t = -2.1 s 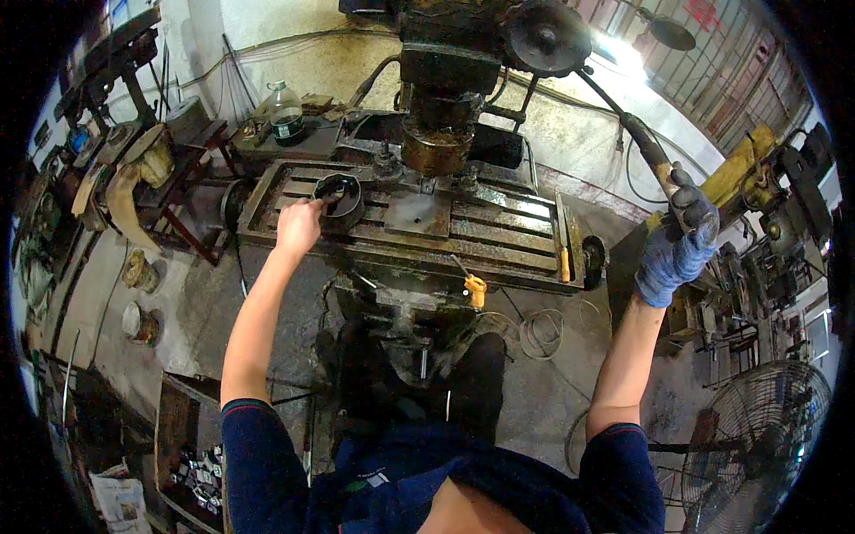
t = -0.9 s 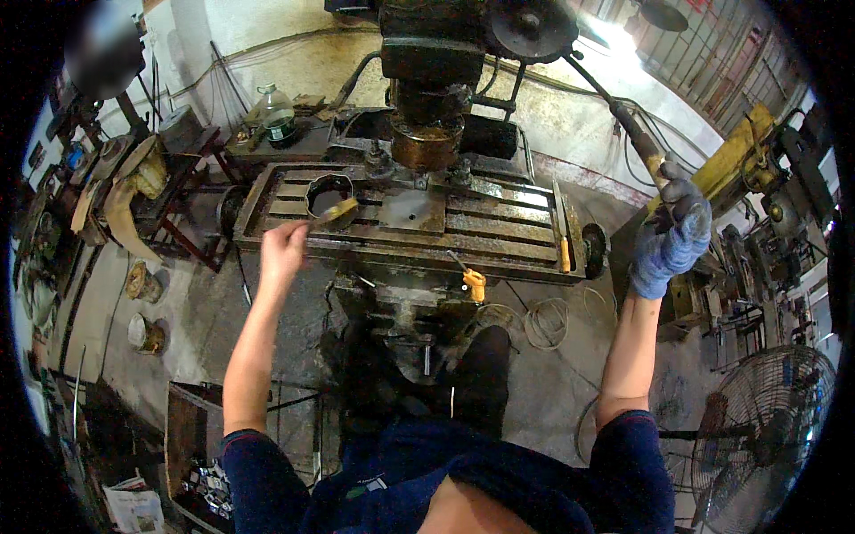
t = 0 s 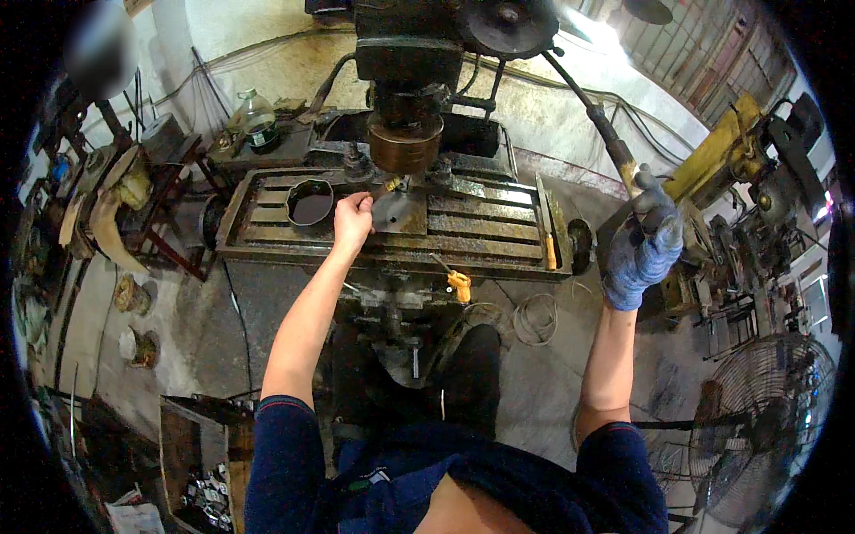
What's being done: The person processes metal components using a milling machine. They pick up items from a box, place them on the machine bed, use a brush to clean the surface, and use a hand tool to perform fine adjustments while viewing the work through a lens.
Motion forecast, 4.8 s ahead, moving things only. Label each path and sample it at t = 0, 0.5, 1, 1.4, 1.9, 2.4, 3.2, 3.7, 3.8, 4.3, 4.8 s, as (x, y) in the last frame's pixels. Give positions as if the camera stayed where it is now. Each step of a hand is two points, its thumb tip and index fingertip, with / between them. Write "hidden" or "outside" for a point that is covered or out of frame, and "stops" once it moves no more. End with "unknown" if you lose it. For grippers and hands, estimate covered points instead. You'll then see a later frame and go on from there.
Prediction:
small wooden-handled brush: (383, 191) (299, 189) (305, 201) stops
yellow air blow gun: (458, 283) (458, 283) (458, 283) (458, 283) (458, 283) (458, 283) (461, 279) (436, 249) (436, 227) (420, 342) (490, 257)
long machine feed lever: (612, 142) (597, 145) (592, 141) (621, 168) (637, 126) (689, 108) (676, 46) stops
small metal block: hidden hidden hidden hidden hidden (198, 471) (178, 403) (195, 369) (203, 360) (327, 326) (371, 223)
left hand: (370, 198)/(370, 196) (293, 209)/(290, 199) (272, 239)/(262, 225) (169, 392)/(160, 386) (201, 466)/(191, 466) (209, 474)/(203, 470) (163, 399)/(166, 400) (184, 364)/(187, 364) (191, 357)/(193, 358) (320, 312)/(320, 314) (386, 230)/(371, 231)
right hand: (673, 218)/(646, 221) (653, 233)/(630, 207) (639, 211)/(626, 220) (672, 209)/(664, 187) (689, 158)/(699, 155) (724, 116)/(728, 110) (446, 294)/(454, 292) (436, 271)/(467, 272) (435, 249)/(460, 248) (430, 366)/(459, 358) (482, 283)/(482, 268)

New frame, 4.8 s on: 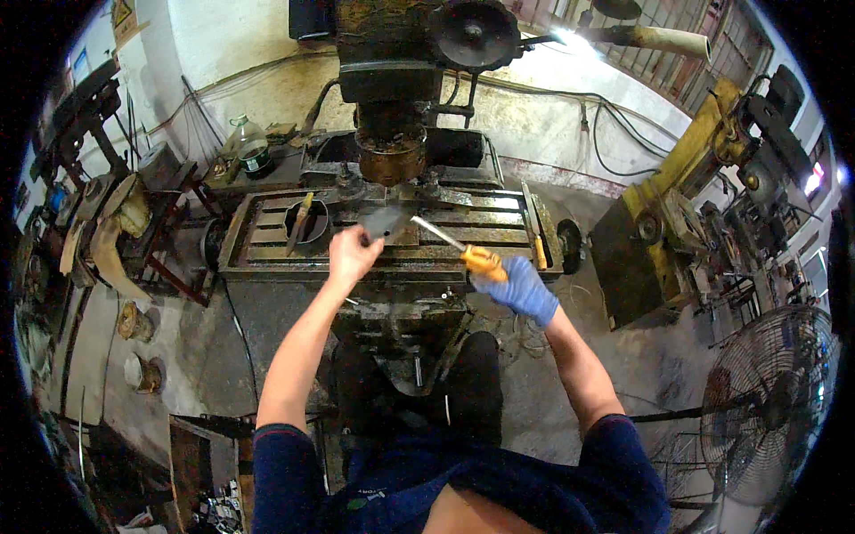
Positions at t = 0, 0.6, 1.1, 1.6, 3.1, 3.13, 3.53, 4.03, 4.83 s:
yellow air blow gun: (480, 259) (456, 289) stops
long machine feed lever: (636, 36) (636, 36) (636, 36) (636, 36) (570, 135) (564, 129) (579, 149) (573, 146) (573, 117)
small metal block: (366, 238) (381, 224) (390, 200) (386, 195) hidden hidden hidden hidden hidden
left hand: (381, 243)/(367, 245) (383, 231)/(378, 223) (395, 212)/(393, 206) (392, 207)/(377, 202) (248, 313)/(245, 301) (233, 322)/(230, 312) (178, 436)/(168, 423) (213, 486)/(205, 485) (154, 433)/(156, 424)
right hand: (474, 285)/(474, 271) (454, 296)/(466, 292) (528, 319)/(534, 315) (597, 200)/(599, 185) (639, 206)/(620, 200) (633, 204)/(619, 197) (629, 209)/(625, 191) (622, 192)/(625, 179) (670, 186)/(647, 174)

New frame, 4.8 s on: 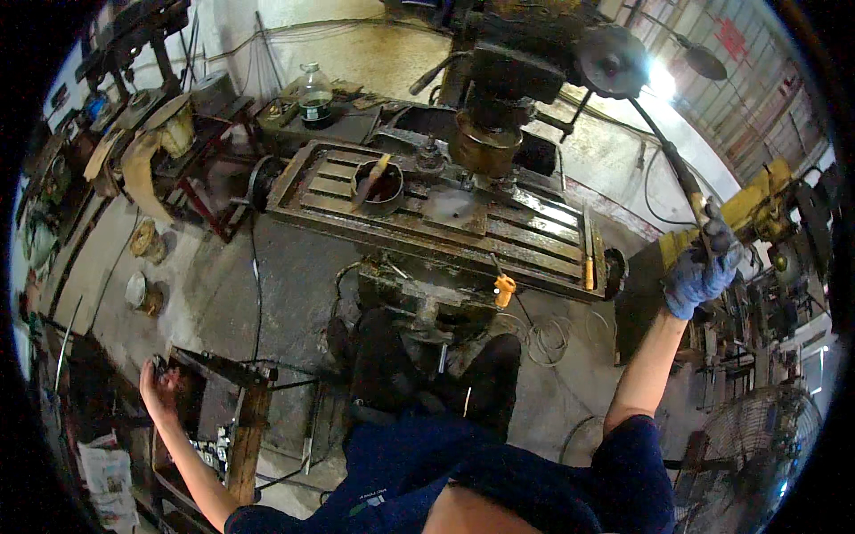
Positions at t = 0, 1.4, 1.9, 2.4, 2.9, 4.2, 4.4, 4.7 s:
yellow air blow gun: (504, 287) (517, 279) (486, 223) (470, 323) (498, 266) (505, 286) stops
long machine feed lever: (679, 167) outside outside outside outside outside (736, 105) (685, 169)
small metal block: (163, 366) (252, 293) (279, 293) (373, 296) (417, 232) (453, 182) (460, 179) (460, 182)
left hand: (150, 365)/(153, 356) (245, 276)/(245, 278) (273, 282)/(273, 280) (368, 287)/(370, 287) (432, 238)/(429, 234) (455, 188)/(442, 179) (462, 188)/(447, 180) (460, 191)/(445, 185)
right hand: (730, 247)/(714, 231) (500, 290)/(520, 277) (489, 245)/(499, 247) (480, 347)/(500, 342) (501, 280)/(509, 278) (708, 206)/(709, 193) (807, 167)/(798, 132) (748, 253)/(725, 240)

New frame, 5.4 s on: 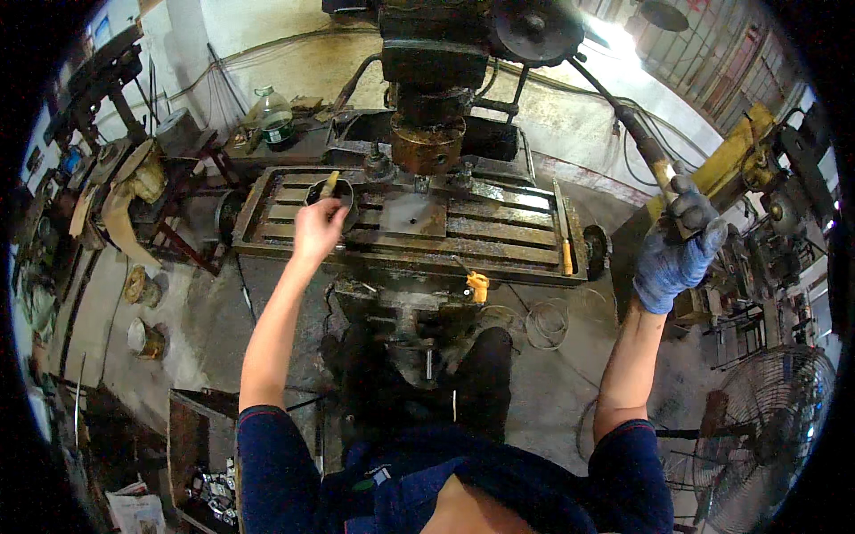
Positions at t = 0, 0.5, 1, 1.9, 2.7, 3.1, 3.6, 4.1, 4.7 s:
yellow air blow gun: (477, 283) (477, 283) (477, 283) (477, 283) (477, 283) (477, 283) (474, 280) (490, 243) (450, 264)
long machine feed lever: (640, 135) (635, 147) (637, 178) (628, 155) (644, 119) (689, 65) (692, 46) stops
small metal block: hidden hidden hidden hidden (225, 293) (270, 274) (263, 316) (263, 336) (283, 328)
left hand: (346, 210)/(342, 205) (244, 290)/(246, 281) (173, 382)/(168, 378) (215, 476)/(207, 478) (205, 288)/(215, 284) (257, 274)/(263, 268) (254, 312)/(258, 310) (248, 329)/(255, 333) (275, 319)/(279, 321)
right hand: (719, 227)/(688, 222) (705, 232)/(667, 230) (668, 223)/(665, 205) (670, 201)/(670, 193) (733, 184)/(712, 188) (760, 121)/(758, 95) (468, 295)/(469, 293) (480, 268)/(503, 257) (449, 288)/(475, 286)

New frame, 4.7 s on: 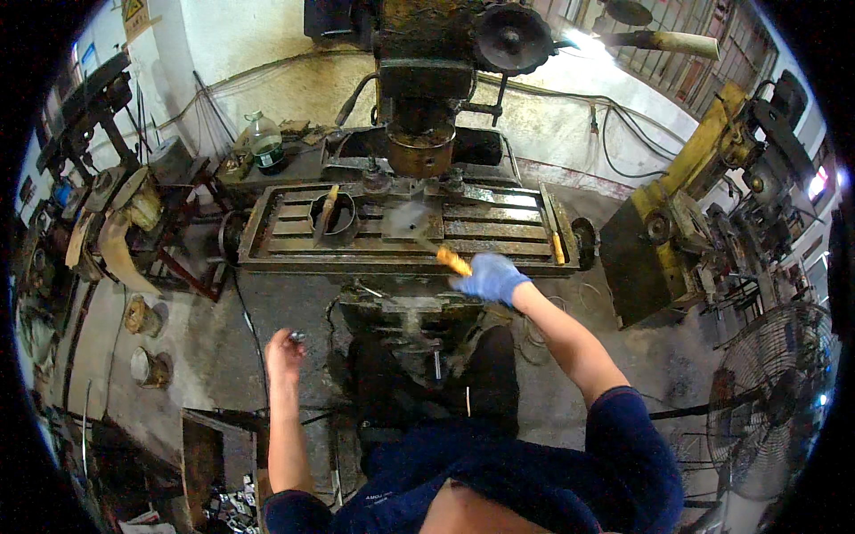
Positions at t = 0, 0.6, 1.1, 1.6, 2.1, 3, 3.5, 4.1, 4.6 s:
yellow air blow gun: (453, 262) (497, 246) (478, 280) stops
long machine feed lever: (644, 40) (644, 40) (644, 40) (644, 40) (641, 46) (617, 115) (609, 119) stops
small metal block: (295, 338) (396, 237) (407, 209) (414, 192) stops
left hand: (287, 329)/(291, 331) (403, 238)/(398, 239) (406, 216)/(403, 208) (417, 199)/(405, 196) (416, 198)/(400, 191) (414, 200)/(399, 198) (413, 198)/(399, 198) (384, 211)/(377, 191) (310, 234)/(309, 212)
right hand: (454, 284)/(478, 282) (490, 268)/(496, 264) (494, 296)/(502, 292) (556, 276)/(560, 273) (746, 90)/(732, 57) (685, 164)/(666, 149) (667, 178)/(655, 159) (671, 181)/(656, 182) (671, 178)/(652, 161)

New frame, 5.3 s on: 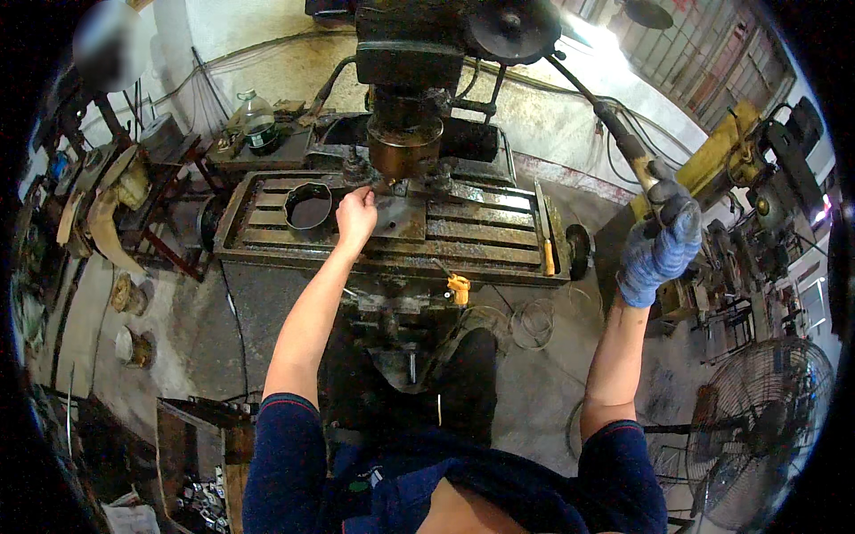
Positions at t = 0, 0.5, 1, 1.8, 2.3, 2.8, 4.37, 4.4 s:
small wooden-handled brush: (382, 191) (378, 196) (300, 197) (304, 203) stops
yellow air blow gun: (458, 286) (458, 286) (458, 286) (458, 286) (458, 286) (458, 286) (420, 214) (420, 215)
long machine feed lever: (621, 136) (608, 142) (599, 148) (642, 144) (662, 116) hidden (681, 65) (681, 65)
small metal block: hidden hidden hidden hidden hidden (202, 486) (230, 318) (231, 316)
left hand: (371, 193)/(368, 189) (360, 205)/(358, 199) (293, 220)/(291, 204) (165, 419)/(154, 402) (197, 481)/(189, 482) (211, 489)/(200, 491) (244, 317)/(237, 319) (248, 315)/(240, 318)
right hand: (684, 212)/(663, 189) (664, 221)/(638, 201) (654, 229)/(627, 234) (665, 205)/(668, 192) (701, 161)/(710, 166) unknown

